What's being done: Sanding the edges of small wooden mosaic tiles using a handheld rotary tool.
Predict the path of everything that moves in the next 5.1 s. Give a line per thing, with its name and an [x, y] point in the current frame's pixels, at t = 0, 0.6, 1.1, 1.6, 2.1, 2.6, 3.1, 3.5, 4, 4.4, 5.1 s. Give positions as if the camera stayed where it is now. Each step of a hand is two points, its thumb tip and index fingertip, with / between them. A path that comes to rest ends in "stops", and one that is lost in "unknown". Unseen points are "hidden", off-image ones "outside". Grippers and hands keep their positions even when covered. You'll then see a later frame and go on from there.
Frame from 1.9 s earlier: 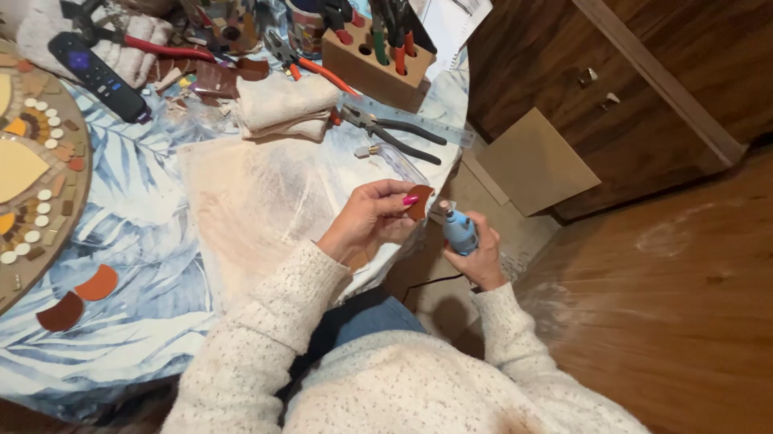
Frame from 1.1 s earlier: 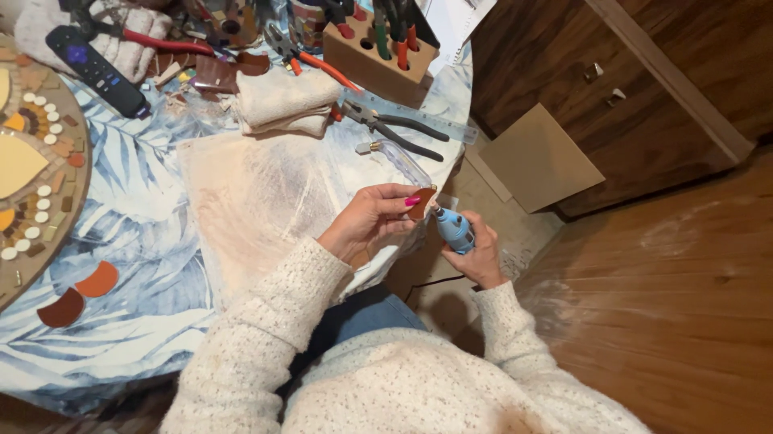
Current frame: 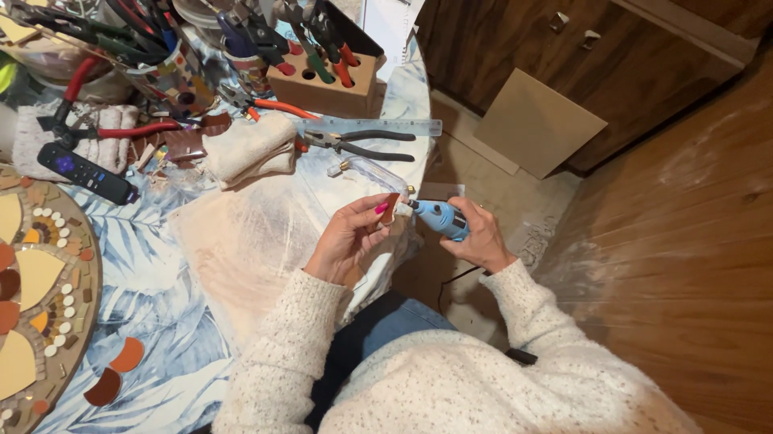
light blue rotary tool: [441, 218] [438, 226] [437, 233] [435, 236] [436, 234] [436, 235] [436, 235] [435, 236] [435, 234] [435, 236] [437, 229]
right hand: [445, 236]/[450, 202] [442, 245]/[444, 208] [442, 250]/[442, 217] [440, 252]/[440, 219] [442, 249]/[442, 220] [440, 252]/[440, 219] [440, 252]/[441, 220] [441, 252]/[440, 220] [441, 249]/[441, 220] [440, 252]/[439, 221] [442, 244]/[444, 212]

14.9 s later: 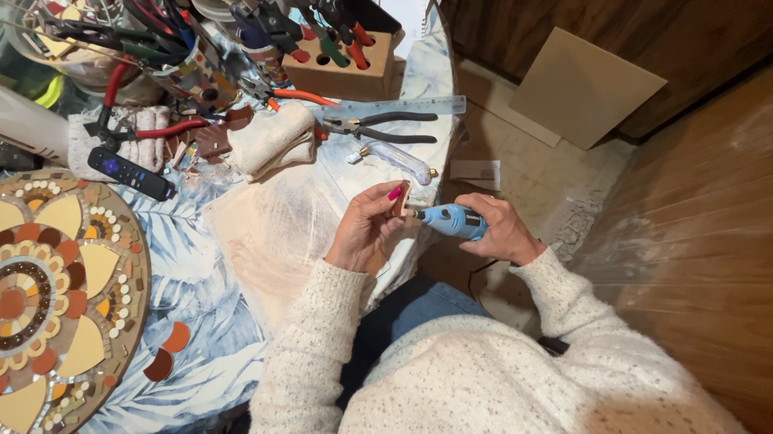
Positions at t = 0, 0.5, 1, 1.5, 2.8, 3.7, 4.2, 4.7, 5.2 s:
light blue rotary tool: [454, 221] [455, 218] [456, 216] [456, 215] [457, 215] [458, 214] [459, 209] stops
right hand: [462, 242]/[457, 203] [462, 239]/[459, 200] [464, 235]/[461, 199] [465, 232]/[462, 198] [466, 232]/[463, 197] [467, 233]/[465, 196] [468, 226]/[468, 192] stops

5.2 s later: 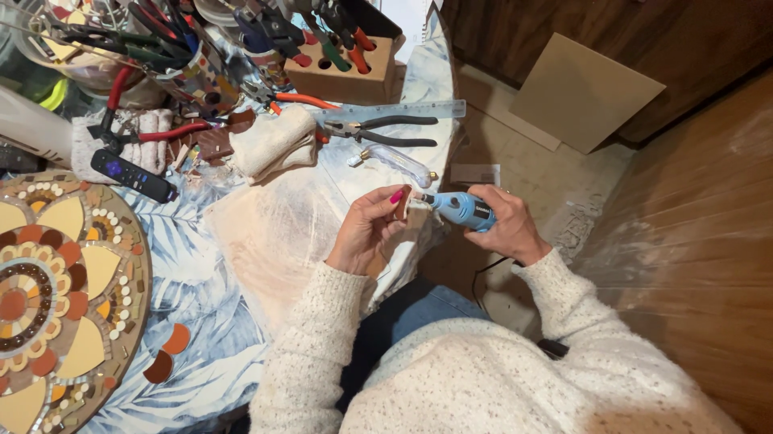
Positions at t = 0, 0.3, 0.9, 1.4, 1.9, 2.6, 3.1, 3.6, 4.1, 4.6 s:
right hand: [468, 228]/[470, 192] [469, 227]/[470, 190] [468, 242]/[462, 205] stops

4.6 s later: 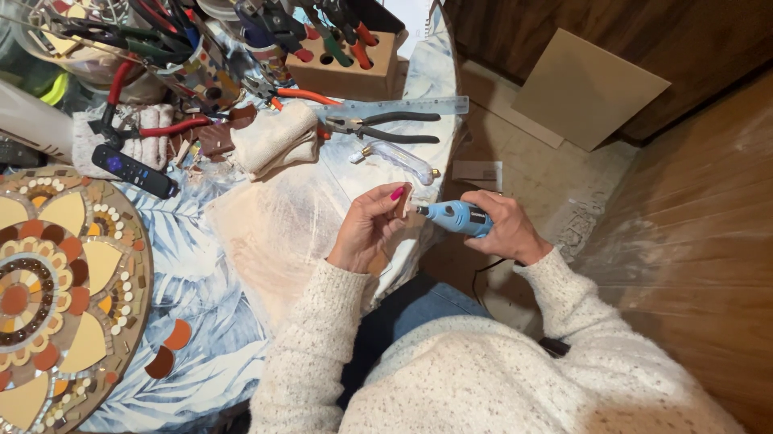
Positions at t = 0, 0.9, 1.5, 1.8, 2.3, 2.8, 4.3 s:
light blue rotary tool: [459, 218] [462, 212] [463, 210] [463, 209] [472, 206] [463, 208] [481, 197]
right hand: [467, 236]/[463, 200] [469, 230]/[467, 193] [469, 228]/[469, 191] [468, 228]/[469, 190] [470, 227]/[477, 189] [466, 226]/[470, 188] [473, 218]/[481, 185]

